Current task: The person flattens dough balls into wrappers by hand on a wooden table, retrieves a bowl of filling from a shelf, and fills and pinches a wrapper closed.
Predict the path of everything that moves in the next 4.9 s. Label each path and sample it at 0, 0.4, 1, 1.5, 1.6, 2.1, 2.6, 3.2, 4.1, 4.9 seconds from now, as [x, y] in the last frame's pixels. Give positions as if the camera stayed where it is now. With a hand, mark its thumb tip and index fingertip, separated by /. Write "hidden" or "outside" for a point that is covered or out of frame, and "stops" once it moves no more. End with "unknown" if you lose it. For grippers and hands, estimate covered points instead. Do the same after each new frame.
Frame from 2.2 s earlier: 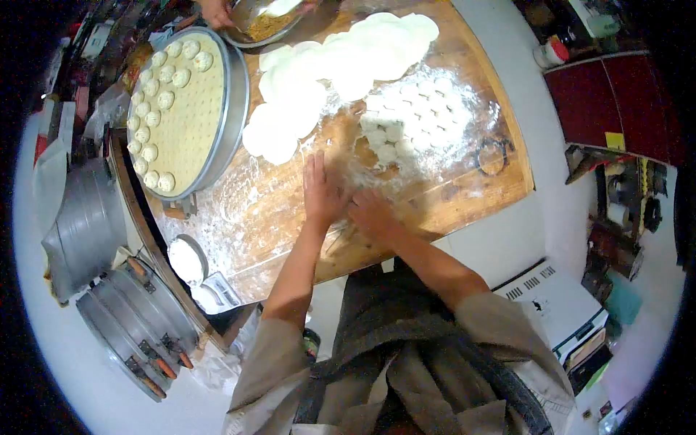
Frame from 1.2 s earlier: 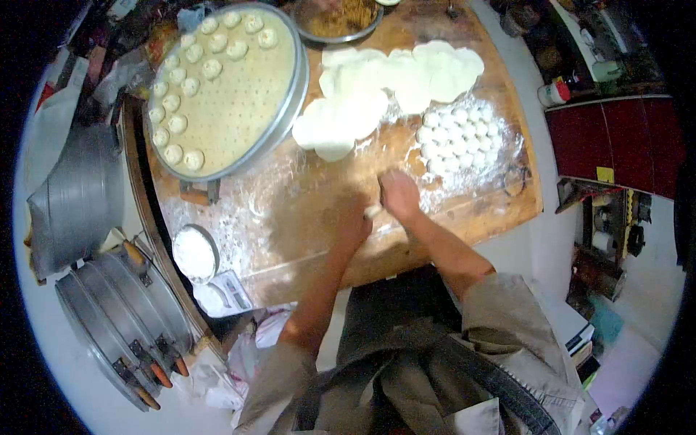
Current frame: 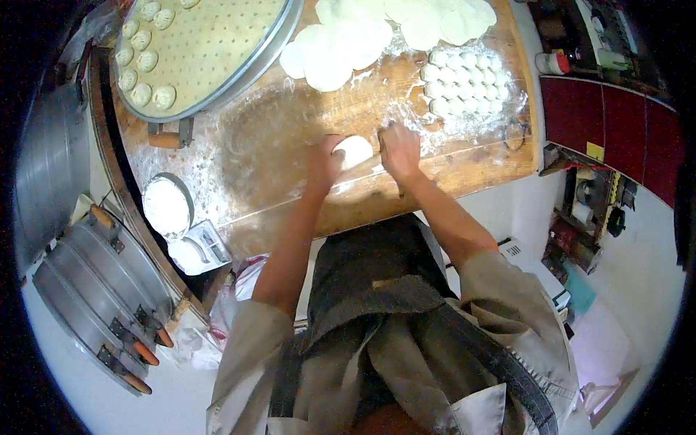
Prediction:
wooden rolling pin: [390, 163] [363, 177] [362, 166] [389, 116] [389, 116] [389, 116] [389, 116] [389, 116] [389, 116] hidden
flattened dough piece: [352, 151] [345, 150] [323, 70] hidden hidden hidden hidden hidden hidden hidden
left hand: [343, 143]/[342, 137] [332, 137]/[332, 132] [340, 87]/[342, 80] [316, 138]/[328, 134] [301, 132]/[326, 125] [339, 148]/[331, 135] [524, 153]/[517, 143] [576, 90]/[573, 84] outside outside
right hand: [385, 140]/[382, 136] [387, 146]/[386, 146] [385, 147]/[384, 140] [394, 145]/[397, 131] [370, 142]/[371, 114] [523, 183]/[524, 172] [528, 269]/[529, 270] [573, 196]/[570, 196] [578, 55]/[575, 56] unknown

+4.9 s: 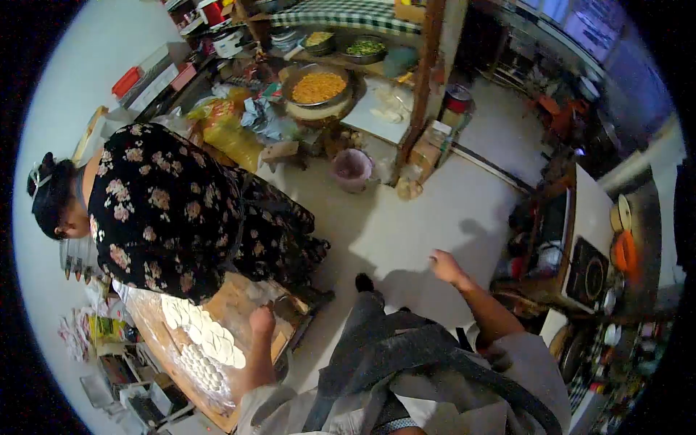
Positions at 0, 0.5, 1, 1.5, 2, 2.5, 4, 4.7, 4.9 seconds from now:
metal spoon: [276, 301] [347, 176] [426, 132] [376, 76] [334, 38] hidden [301, 69] [304, 199] [279, 240]
metal bowl of diced vegetable filling: [319, 42] [319, 42] [319, 42] [319, 42] [319, 48] [318, 44] [299, 106] [314, 230] [291, 263]
left hand: [270, 309]/[270, 308] [348, 189]/[350, 185] [337, 79]/[340, 83] [307, 53]/[311, 55] [320, 58]/[316, 60] [319, 63]/[312, 58] [292, 110]/[277, 111] [313, 255]/[293, 250] [290, 292]/[272, 285]
right hand: [429, 262]/[429, 259] [369, 199]/[369, 195] [428, 140]/[424, 142] [393, 94]/[392, 99] [334, 50]/[337, 56] [332, 29]/[333, 35] [310, 79]/[311, 86] [320, 209]/[326, 215] [295, 252]/[302, 256]

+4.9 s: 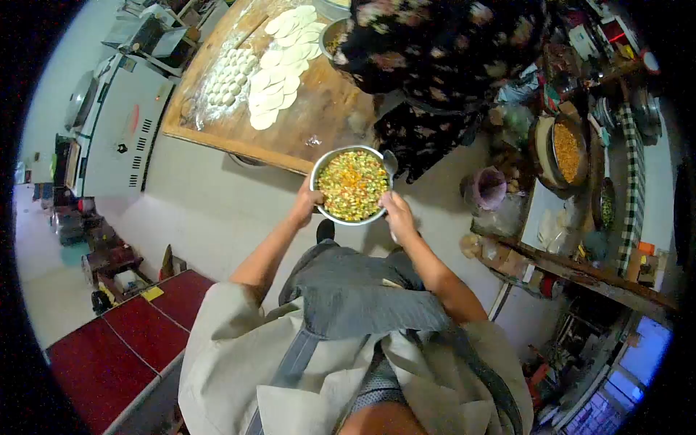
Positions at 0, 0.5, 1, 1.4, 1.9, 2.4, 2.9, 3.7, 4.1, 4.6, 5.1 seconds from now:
metal spoon: [389, 170] [361, 129] [366, 163] [333, 159] [331, 137] [335, 144] [329, 139] [324, 120] [342, 127] [331, 141] [325, 117]
metal bowl of diced vegetable filling: [351, 185] [333, 141] [349, 140] stops
round dough wrapper: hidden hidden hidden [256, 94] [254, 79] [284, 106] [290, 103] [318, 111] [313, 109] [304, 112] [322, 112]
left hand: [317, 200]/[316, 169] [297, 130]/[299, 116] [261, 99]/[271, 92] [263, 87]/[274, 82] [255, 69]/[266, 71] [289, 89]/[297, 99] [292, 95]/[300, 102] [322, 93]/[330, 107] [315, 95]/[324, 104] [308, 98]/[314, 106] [325, 94]/[332, 107]
right hand: [378, 197]/[374, 206] [351, 149]/[347, 157] [349, 174]/[341, 180] [312, 169]/[307, 172] [306, 154]/[311, 159] [321, 160]/[316, 167] [325, 143]/[319, 148] [319, 139]/[322, 139] [332, 141]/[339, 138] [326, 148]/[326, 147] [314, 135]/[320, 133]

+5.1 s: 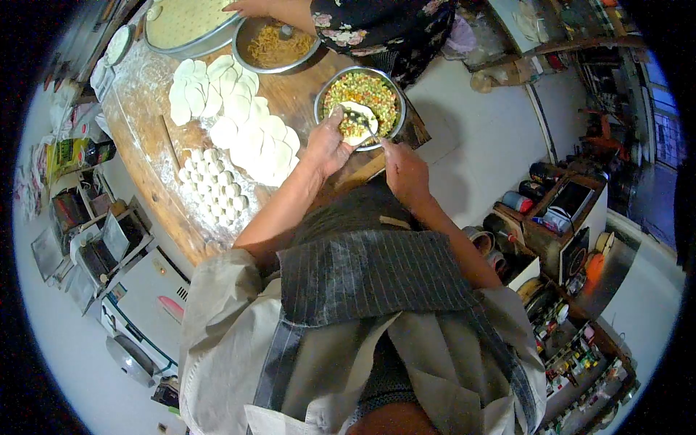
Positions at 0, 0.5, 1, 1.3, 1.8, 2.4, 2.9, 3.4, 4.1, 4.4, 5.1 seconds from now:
round dough wrapper: [355, 123] [331, 124] [338, 130] [341, 135] [339, 145] [333, 154] [331, 158] [329, 160] [343, 138] [349, 143] [347, 153]
left hand: [337, 107]/[353, 108] [321, 114]/[333, 103] [332, 122]/[339, 116] [341, 136]/[345, 124] [344, 149]/[347, 133] [345, 158]/[344, 139] [343, 160]/[344, 143] [340, 158]/[343, 146] [352, 143]/[352, 120] [355, 146]/[356, 127] [352, 144]/[360, 135]
right hand: [387, 151]/[383, 142] [388, 147]/[388, 136] [369, 128]/[366, 123] [364, 132]/[364, 131] [357, 138]/[358, 139] [351, 146]/[354, 147] [349, 148]/[353, 147] [343, 148]/[347, 146] [361, 140]/[365, 133] [368, 146]/[372, 142] [361, 151]/[363, 145]

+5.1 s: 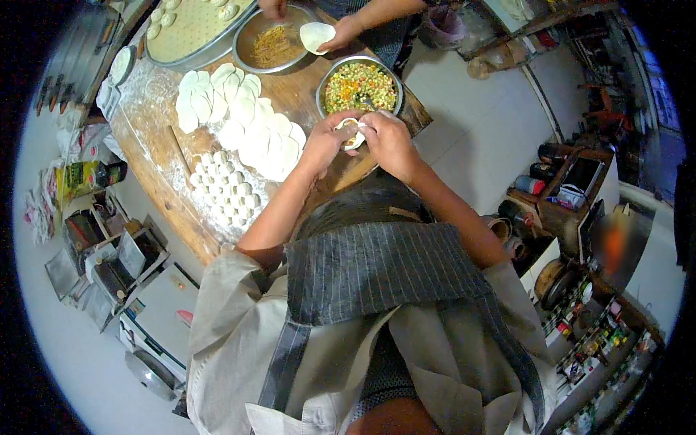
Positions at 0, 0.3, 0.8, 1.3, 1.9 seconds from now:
round dough wrapper: [350, 133] [353, 134] [355, 117] [358, 124] [357, 132]
left hand: [353, 124]/[361, 116] [355, 125]/[363, 118] [361, 118]/[359, 102] [357, 120]/[364, 111] [357, 130]/[366, 116]
right hand: [363, 128]/[365, 123] [361, 130]/[365, 126] [368, 120]/[375, 113] [369, 122]/[372, 118] [366, 129]/[369, 124]

